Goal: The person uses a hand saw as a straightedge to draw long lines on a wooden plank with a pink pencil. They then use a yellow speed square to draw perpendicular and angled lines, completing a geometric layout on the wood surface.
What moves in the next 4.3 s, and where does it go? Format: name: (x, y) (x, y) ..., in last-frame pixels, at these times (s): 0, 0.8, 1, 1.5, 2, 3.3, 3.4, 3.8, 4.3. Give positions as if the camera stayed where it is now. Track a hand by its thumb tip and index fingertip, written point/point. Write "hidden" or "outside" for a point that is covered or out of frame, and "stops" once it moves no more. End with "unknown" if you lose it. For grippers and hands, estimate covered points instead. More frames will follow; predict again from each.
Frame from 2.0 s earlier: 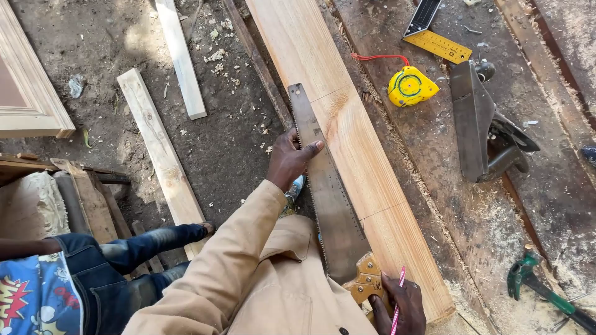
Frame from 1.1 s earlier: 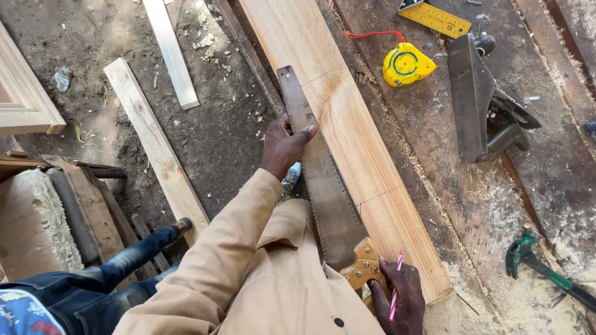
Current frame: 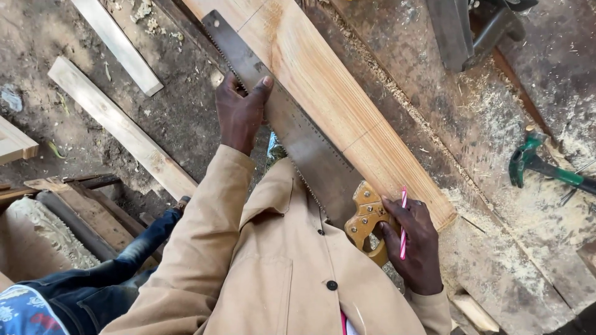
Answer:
left hand: (272, 77)/(261, 77) (267, 78)/(259, 71) (265, 76)/(257, 74) (269, 76)/(261, 67) (272, 75)/(264, 72) (287, 99)/(248, 79) (286, 99)/(254, 78) (284, 98)/(261, 76) (283, 100)/(258, 75)

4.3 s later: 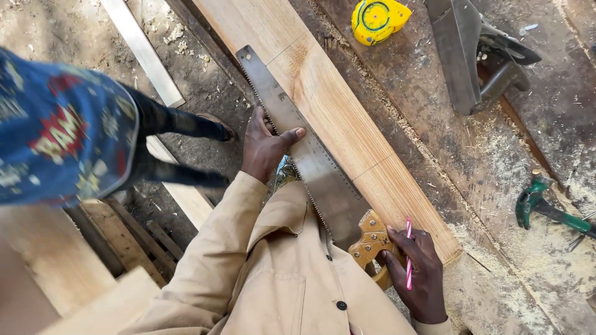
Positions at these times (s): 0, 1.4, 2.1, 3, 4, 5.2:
pink striped pencil: (409, 254) (284, 70) (363, 170) (370, 189) (346, 150) (275, 79)
left hand: (303, 129)/(281, 105) (303, 125)/(276, 111) (307, 125)/(277, 112) (305, 128)/(275, 116) (302, 127)/(273, 113) (291, 133)/(269, 115)
right hand: (386, 254)/(391, 231) (272, 70)/(266, 63) (351, 170)/(343, 165) (360, 186)/(351, 185) (333, 149)/(330, 152) (261, 79)/(260, 77)

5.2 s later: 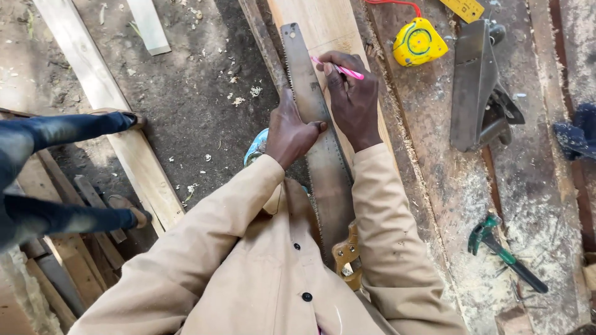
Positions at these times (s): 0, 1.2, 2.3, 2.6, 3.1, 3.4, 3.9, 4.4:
hand saw with wooden handle: (325, 161) (251, 153) outside outside outside outside stops
pink striped pencil: (338, 68) (432, 252) (319, 106) (328, 78) outside outside outside outside
left hand: (324, 124)/(305, 100) (215, 109)/(199, 95) outside outside outside outside outside outside
right hand: (327, 63)/(320, 60) (425, 238)/(418, 232) (309, 95)/(321, 84) (315, 64)/(322, 56) outside outside outside outside

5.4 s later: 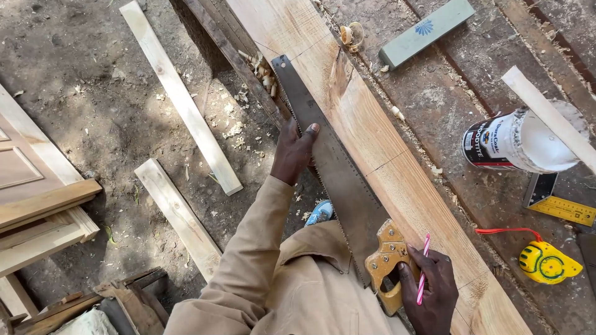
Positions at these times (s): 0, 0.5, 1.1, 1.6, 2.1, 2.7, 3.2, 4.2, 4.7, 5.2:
hand saw with wooden handle: (342, 181) (342, 180) (340, 176) (338, 168) (339, 164) (340, 168) (338, 158) (339, 156) stops
pink striped pencil: (423, 269) (424, 268) (428, 267) (430, 264) (430, 263) (443, 219) (399, 185) (412, 182) (415, 178) (410, 176)
left hand: (318, 123)/(320, 115) (319, 122)/(320, 115) (321, 122)/(320, 113) (323, 120)/(322, 121) (323, 120)/(321, 118) (321, 120)/(295, 115) (328, 114)/(323, 116) (331, 111)/(327, 114) stops
right hand: (403, 266)/(412, 247) (405, 266)/(411, 249) (408, 264)/(414, 248) (410, 261)/(417, 245) (410, 260)/(415, 245) (427, 209)/(421, 195) (387, 179)/(381, 169) (401, 174)/(394, 162) (399, 171)/(389, 167) (398, 168)/(387, 164)

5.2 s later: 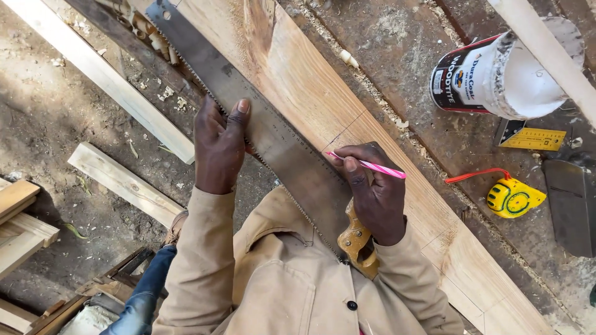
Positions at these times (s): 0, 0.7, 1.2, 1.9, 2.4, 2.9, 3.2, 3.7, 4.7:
pink striped pencil: (367, 165) (340, 141) (264, 70) (204, 20) (204, 27) (184, 49) (196, 32) (190, 54) (285, 81)
left hand: (250, 92)/(250, 97) (244, 87)/(245, 91) (246, 91)/(247, 89) (238, 101)/(241, 84) (237, 103)/(239, 87) (235, 107)/(239, 104) (238, 101)/(239, 97) stops
right hand: (351, 156)/(338, 150) (319, 141)/(313, 145) (246, 74)/(245, 84) (175, 21)/(166, 15) (179, 24)/(173, 5) (167, 51)/(149, 23) (178, 33)/(165, 8) (167, 56)/(166, 51) (260, 86)/(256, 94)

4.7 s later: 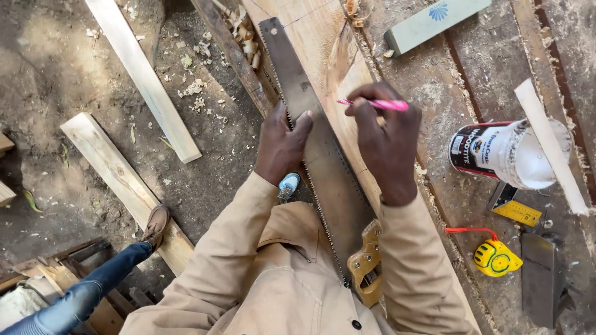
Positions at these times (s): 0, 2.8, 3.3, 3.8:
hand saw with wooden handle: (327, 165) outside outside outside
pink striped pencil: (374, 104) outside outside outside
left hand: (312, 113)/(307, 108) outside unknown
right hand: (355, 102)/(345, 107) outside outside outside

